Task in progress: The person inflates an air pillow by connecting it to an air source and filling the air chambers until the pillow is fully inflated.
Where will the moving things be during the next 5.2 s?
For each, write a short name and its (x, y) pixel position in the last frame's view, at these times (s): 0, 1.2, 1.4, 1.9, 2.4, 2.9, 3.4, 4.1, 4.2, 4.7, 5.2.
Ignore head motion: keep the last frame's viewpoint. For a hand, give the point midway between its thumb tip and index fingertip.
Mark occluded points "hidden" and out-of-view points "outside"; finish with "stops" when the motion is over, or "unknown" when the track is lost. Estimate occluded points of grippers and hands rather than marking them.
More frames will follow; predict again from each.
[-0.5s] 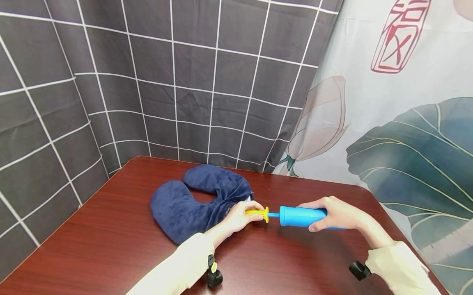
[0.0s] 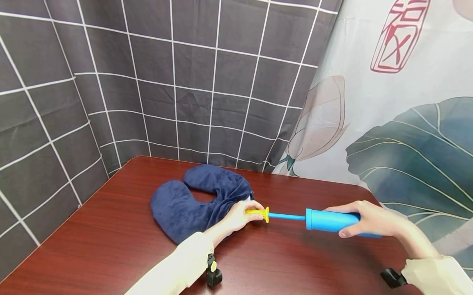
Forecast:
blue hand air pump with yellow nozzle: (321, 220) (314, 219) (308, 218) (293, 215) (290, 215) (309, 218) (328, 220) (330, 221) (327, 221) (308, 218) (293, 218)
right hand: (336, 223) (325, 221) (317, 219) (299, 218) (297, 217) (320, 219) (344, 221) (345, 222) (342, 222) (319, 220) (298, 220)

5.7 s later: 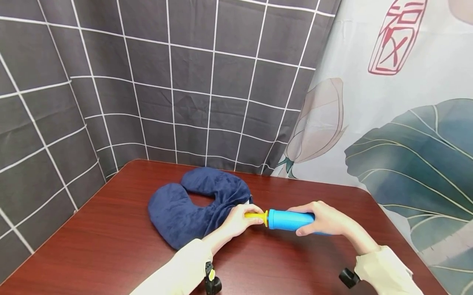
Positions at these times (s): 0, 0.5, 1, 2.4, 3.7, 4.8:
blue hand air pump with yellow nozzle: (289, 220) (309, 224) (329, 225) (299, 223) (302, 223) (334, 228)
right hand: (295, 224) (320, 226) (345, 228) (307, 225) (312, 226) (353, 230)

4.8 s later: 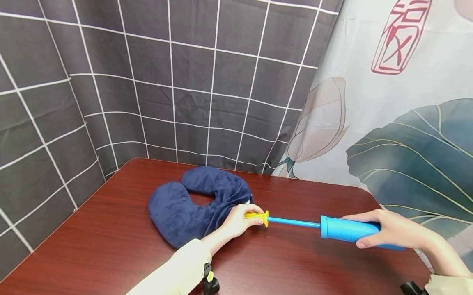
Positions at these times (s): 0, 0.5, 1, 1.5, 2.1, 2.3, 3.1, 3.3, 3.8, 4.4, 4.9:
blue hand air pump with yellow nozzle: (336, 229) (322, 225) (305, 222) (292, 219) (293, 218) (300, 219) (335, 224) (336, 225) (324, 222) (301, 219) (287, 219)
right hand: (355, 231) (335, 227) (313, 224) (297, 222) (300, 221) (309, 221) (352, 226) (354, 227) (339, 223) (309, 221) (293, 222)

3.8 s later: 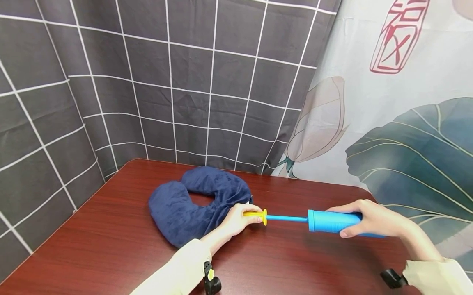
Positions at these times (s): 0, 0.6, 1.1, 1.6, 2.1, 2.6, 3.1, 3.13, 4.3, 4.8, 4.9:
blue hand air pump with yellow nozzle: (324, 222) (301, 219) (287, 219) (294, 218) (317, 223) (335, 226) (328, 224) (326, 225) (289, 221) stops
right hand: (338, 223) (309, 221) (292, 222) (302, 221) (329, 225) (354, 227) (344, 226) (342, 226) (294, 223) (296, 223) (300, 223)

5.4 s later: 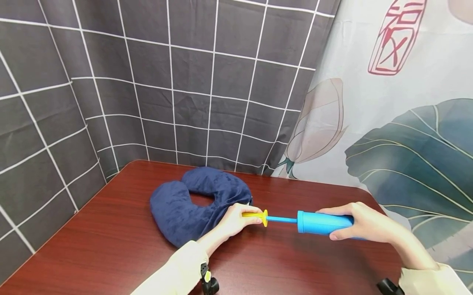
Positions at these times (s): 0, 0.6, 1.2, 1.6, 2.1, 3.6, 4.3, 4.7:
blue hand air pump with yellow nozzle: (315, 224) (335, 226) (315, 223) (297, 221) (286, 221) (335, 227) (311, 223) (295, 220)
right hand: (327, 226) (353, 227) (326, 225) (304, 223) (292, 225) (354, 229) (321, 226) (303, 223)

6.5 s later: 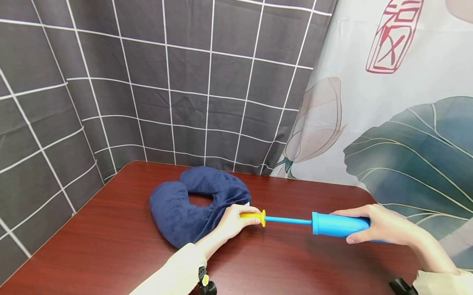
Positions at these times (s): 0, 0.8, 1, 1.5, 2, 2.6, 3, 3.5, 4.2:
blue hand air pump with yellow nozzle: (327, 225) (322, 226) (315, 226) (296, 224) (286, 222) (303, 223) (323, 226) (335, 228) (311, 227)
right hand: (344, 227) (335, 229) (326, 228) (303, 226) (290, 225) (312, 226) (338, 229) (353, 231) (321, 229)

